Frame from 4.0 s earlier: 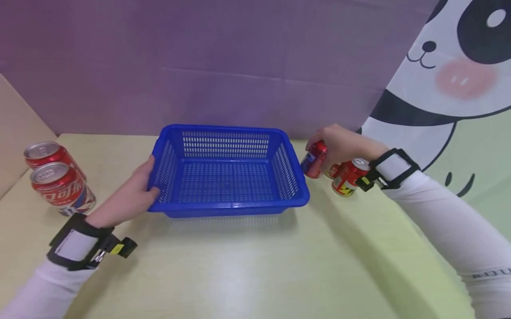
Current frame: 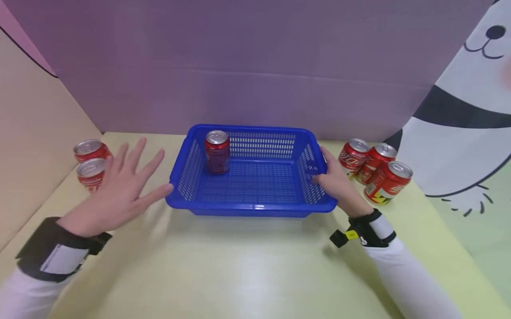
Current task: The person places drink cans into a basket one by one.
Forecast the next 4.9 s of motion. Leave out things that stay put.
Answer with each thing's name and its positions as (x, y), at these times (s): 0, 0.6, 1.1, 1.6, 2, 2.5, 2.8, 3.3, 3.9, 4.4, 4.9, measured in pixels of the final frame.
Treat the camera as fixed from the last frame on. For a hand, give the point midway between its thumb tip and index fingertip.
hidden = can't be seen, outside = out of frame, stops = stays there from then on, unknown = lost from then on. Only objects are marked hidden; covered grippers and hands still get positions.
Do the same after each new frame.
red cola can: (94, 177) (94, 177) (94, 177) (94, 177) (106, 188) (111, 192) (121, 175) (169, 134) (210, 173) (212, 182) (211, 181)
left hand: (167, 168) (136, 163) (137, 168) (136, 172) (128, 189) (124, 197) (133, 182) (179, 144) (217, 180) (217, 187) (219, 180)

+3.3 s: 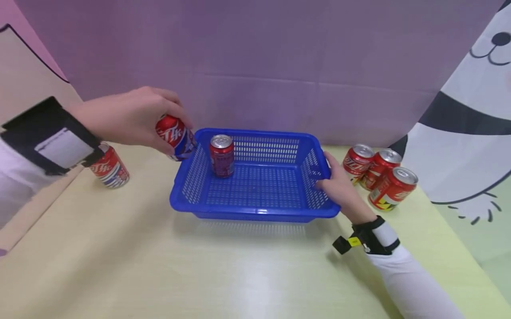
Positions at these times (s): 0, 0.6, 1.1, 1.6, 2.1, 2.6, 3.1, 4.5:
red cola can: (176, 137) (214, 177) (216, 185) (215, 185) (212, 179) stops
left hand: (185, 147) (221, 183) (221, 191) (223, 184) (195, 144) (189, 159) (196, 163) (195, 161)

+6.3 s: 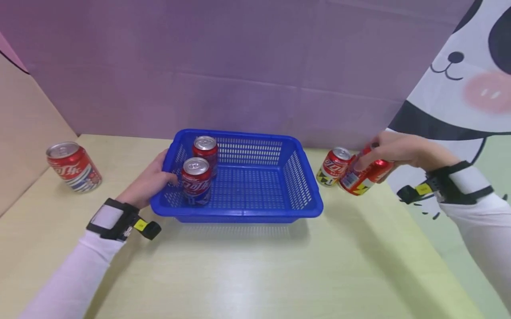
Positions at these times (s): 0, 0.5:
red cola can with yellow band: (364, 173) (301, 142)
right hand: (355, 161) (294, 140)

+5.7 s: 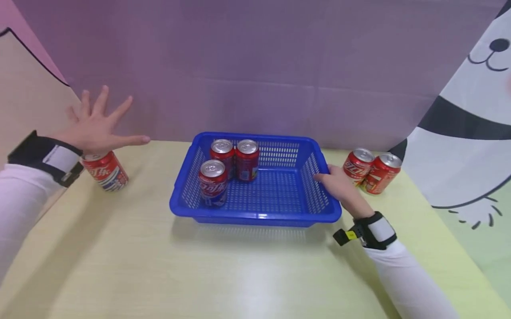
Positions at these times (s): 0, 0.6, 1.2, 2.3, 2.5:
red cola can: (105, 169) (105, 169) (109, 172) (115, 168) (129, 140)
left hand: (137, 117) (133, 143) (125, 166) (126, 170) (136, 149)

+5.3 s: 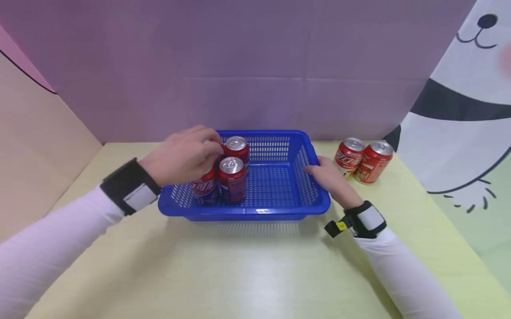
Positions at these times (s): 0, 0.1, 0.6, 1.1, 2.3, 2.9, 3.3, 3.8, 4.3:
red cola can with yellow band: (348, 157) (348, 157) (348, 157) (348, 157) (348, 157) (348, 157) (348, 157) (335, 160) (335, 160)
left hand: (220, 158) (198, 148) (177, 151) (183, 156) stops
right hand: (307, 165) (307, 165) (307, 166) (308, 165) (331, 134) (335, 154) (335, 158) (341, 163) (340, 163)

